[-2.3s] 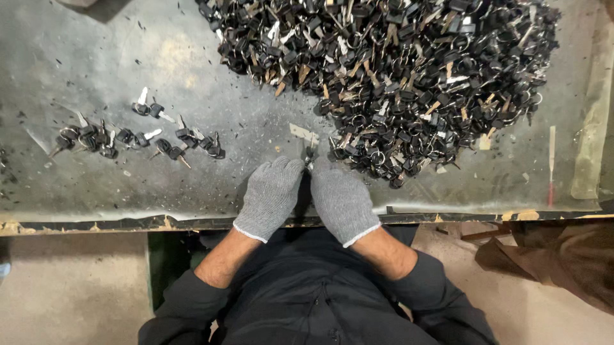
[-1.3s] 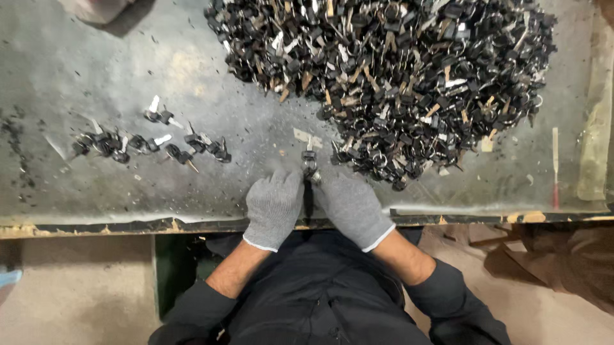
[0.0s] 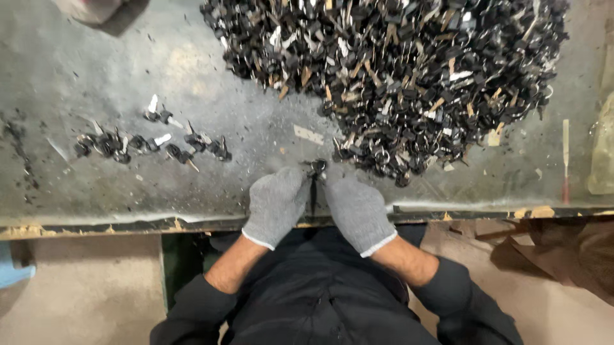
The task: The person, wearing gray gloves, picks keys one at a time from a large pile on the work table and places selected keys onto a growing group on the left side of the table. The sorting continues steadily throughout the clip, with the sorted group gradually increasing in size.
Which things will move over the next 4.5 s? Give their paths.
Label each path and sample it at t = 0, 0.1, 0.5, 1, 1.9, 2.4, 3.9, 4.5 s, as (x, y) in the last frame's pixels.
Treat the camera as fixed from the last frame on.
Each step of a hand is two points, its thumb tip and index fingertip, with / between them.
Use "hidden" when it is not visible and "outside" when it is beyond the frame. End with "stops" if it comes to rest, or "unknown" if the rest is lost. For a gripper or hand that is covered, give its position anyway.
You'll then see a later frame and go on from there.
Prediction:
black-headed keys on a ring: (316, 168) (317, 169) (309, 168) (228, 147) stops
black-headed keys on a ring: (342, 153) (342, 153) (342, 153) (337, 148) (311, 155) (312, 157) (314, 154) (316, 153)
left hand: (305, 181)/(299, 182) (305, 184)/(299, 185) (297, 180)/(296, 167) (329, 156)/(330, 134) (303, 173)/(303, 153) (302, 171)/(304, 159) (304, 176)/(308, 162) (303, 175)/(305, 164)
right hand: (336, 178)/(339, 171) (330, 184)/(336, 177) (325, 188)/(331, 174) (327, 205)/(338, 188) (324, 190)/(333, 163) (328, 172)/(330, 161) (321, 181)/(329, 162) (316, 180)/(325, 165)

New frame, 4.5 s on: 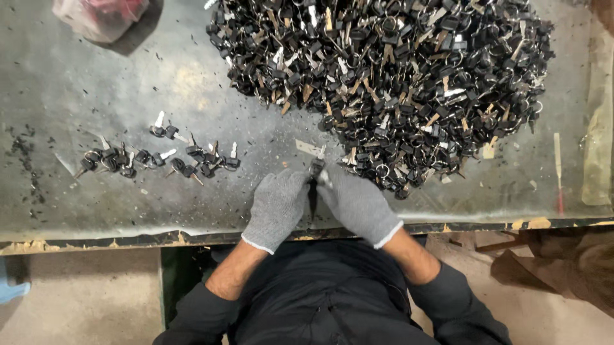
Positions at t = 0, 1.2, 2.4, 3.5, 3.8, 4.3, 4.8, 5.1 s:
black-headed keys on a ring: (317, 166) (305, 167) (309, 184) (321, 168) (319, 166) (318, 168) (318, 160) (317, 165)
left hand: (303, 188)/(306, 177) (301, 187)/(305, 165) (303, 192)/(287, 182) (306, 186)/(307, 178) (305, 184)/(308, 172) (308, 182)/(312, 166) (301, 184)/(310, 166) (304, 185)/(302, 175)
right hand: (317, 193)/(325, 178) (313, 197)/(318, 182) (328, 201)/(335, 174) (322, 190)/(333, 178) (323, 186)/(331, 180) (328, 178)/(336, 167) (327, 179)/(331, 164) (326, 187)/(338, 165)

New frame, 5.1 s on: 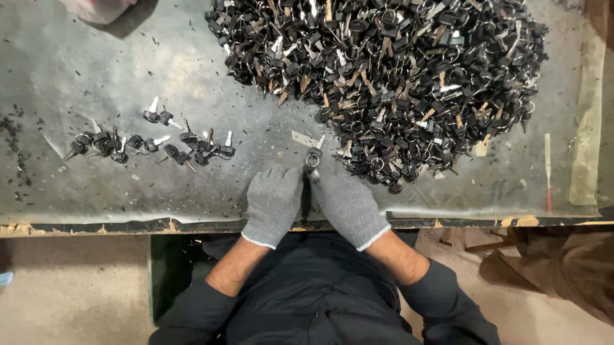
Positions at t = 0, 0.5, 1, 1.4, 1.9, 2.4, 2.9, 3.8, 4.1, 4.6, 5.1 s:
black-headed keys on a ring: (313, 158) (307, 159) (315, 170) (312, 176) (198, 173) stops
black-headed keys on a ring: hidden hidden hidden hidden (315, 115) (328, 180) (313, 169) (310, 162) (311, 163) (312, 161) (317, 171)
left hand: (298, 178)/(297, 168) (300, 185)/(295, 182) (301, 182)/(295, 177) (299, 186)/(297, 183) (326, 118)/(317, 105) (310, 195)/(314, 184) (305, 180)/(303, 170) (300, 183)/(303, 173) (303, 181)/(303, 169) (299, 188)/(310, 165) (302, 186)/(296, 179)
right hand: (320, 181)/(333, 159) (309, 191)/(315, 174) (323, 193)/(332, 165) (313, 197)/(323, 189) (314, 196)/(324, 174) (326, 198)/(332, 166) (314, 192)/(323, 178) (323, 184)/(328, 175) (321, 186)/(327, 170) (324, 189)/(326, 175) (323, 197)/(331, 168)

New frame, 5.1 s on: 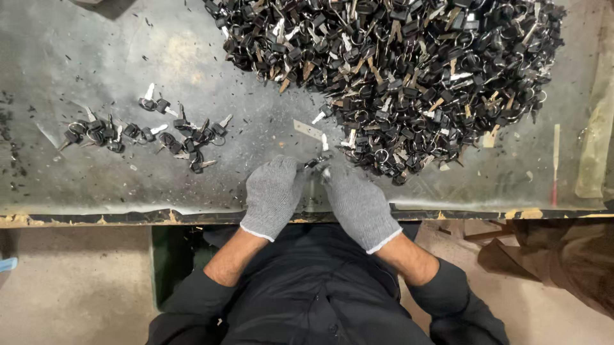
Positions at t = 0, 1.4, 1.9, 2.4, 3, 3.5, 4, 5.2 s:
black-headed keys on a ring: (319, 160) (317, 153) (319, 153) (309, 153) (312, 153) (311, 163) (312, 156) (192, 152)
black-headed keys on a ring: (326, 111) (326, 111) (326, 111) (326, 111) (326, 111) (326, 111) (326, 111) (309, 148)
left hand: (304, 175)/(297, 169) (302, 167)/(301, 159) (306, 167)/(305, 156) (299, 173)/(308, 152) (300, 171)/(300, 161) (298, 174)/(308, 156) (298, 177)/(300, 160) (311, 164)/(302, 142)
right hand: (325, 187)/(333, 158) (328, 171)/(331, 163) (321, 174)/(332, 163) (328, 175)/(331, 167) (321, 178)/(332, 168) (320, 176)/(328, 155) (322, 179)/(325, 164) (324, 185)/(334, 151)

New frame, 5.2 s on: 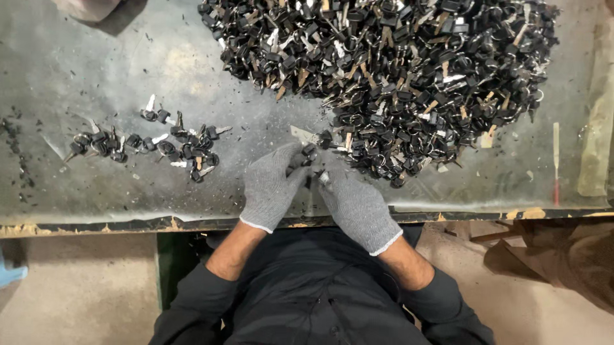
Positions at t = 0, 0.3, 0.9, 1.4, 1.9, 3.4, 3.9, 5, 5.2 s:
left hand: (310, 169)/(301, 148) (304, 174)/(301, 163) (301, 172)/(297, 153) (305, 173)/(310, 154) (298, 179)/(307, 154) (296, 181)/(308, 160) (301, 179)/(305, 165) (303, 171)/(304, 160) (304, 172)/(308, 161)
right hand: (324, 190)/(332, 156) (316, 183)/(325, 149) (327, 180)/(330, 163) (319, 179)/(331, 172) (325, 180)/(328, 175) (323, 184)/(319, 160) (320, 170)/(326, 151) (322, 174)/(332, 171) (317, 175)/(328, 169)

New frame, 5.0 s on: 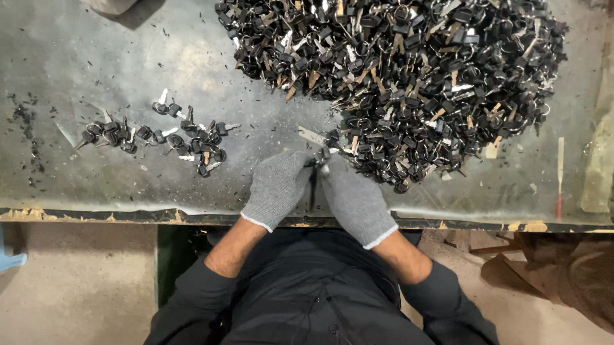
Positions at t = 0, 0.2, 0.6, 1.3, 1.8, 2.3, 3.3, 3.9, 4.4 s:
black-headed keys on a ring: (321, 156) (321, 156) (322, 157) (322, 152) (317, 159) (181, 124) stops
black-headed keys on a ring: (333, 138) (333, 138) (333, 138) (333, 138) (333, 138) (333, 138) (316, 161) (320, 156) (322, 156)
left hand: (307, 172)/(308, 161) (308, 173)/(312, 163) (307, 175)/(311, 164) (305, 172)/(308, 156) (306, 179)/(305, 175) (287, 159)/(285, 154) (307, 170)/(303, 149) (308, 172)/(307, 163) (308, 174)/(310, 161)
right hand: (325, 176)/(336, 174) (320, 177)/(332, 171) (329, 173)/(339, 173) (326, 170)/(337, 161) (319, 191)/(327, 175) (324, 180)/(333, 154) (319, 182)/(328, 162) (325, 173)/(335, 167) (322, 174)/(331, 165)

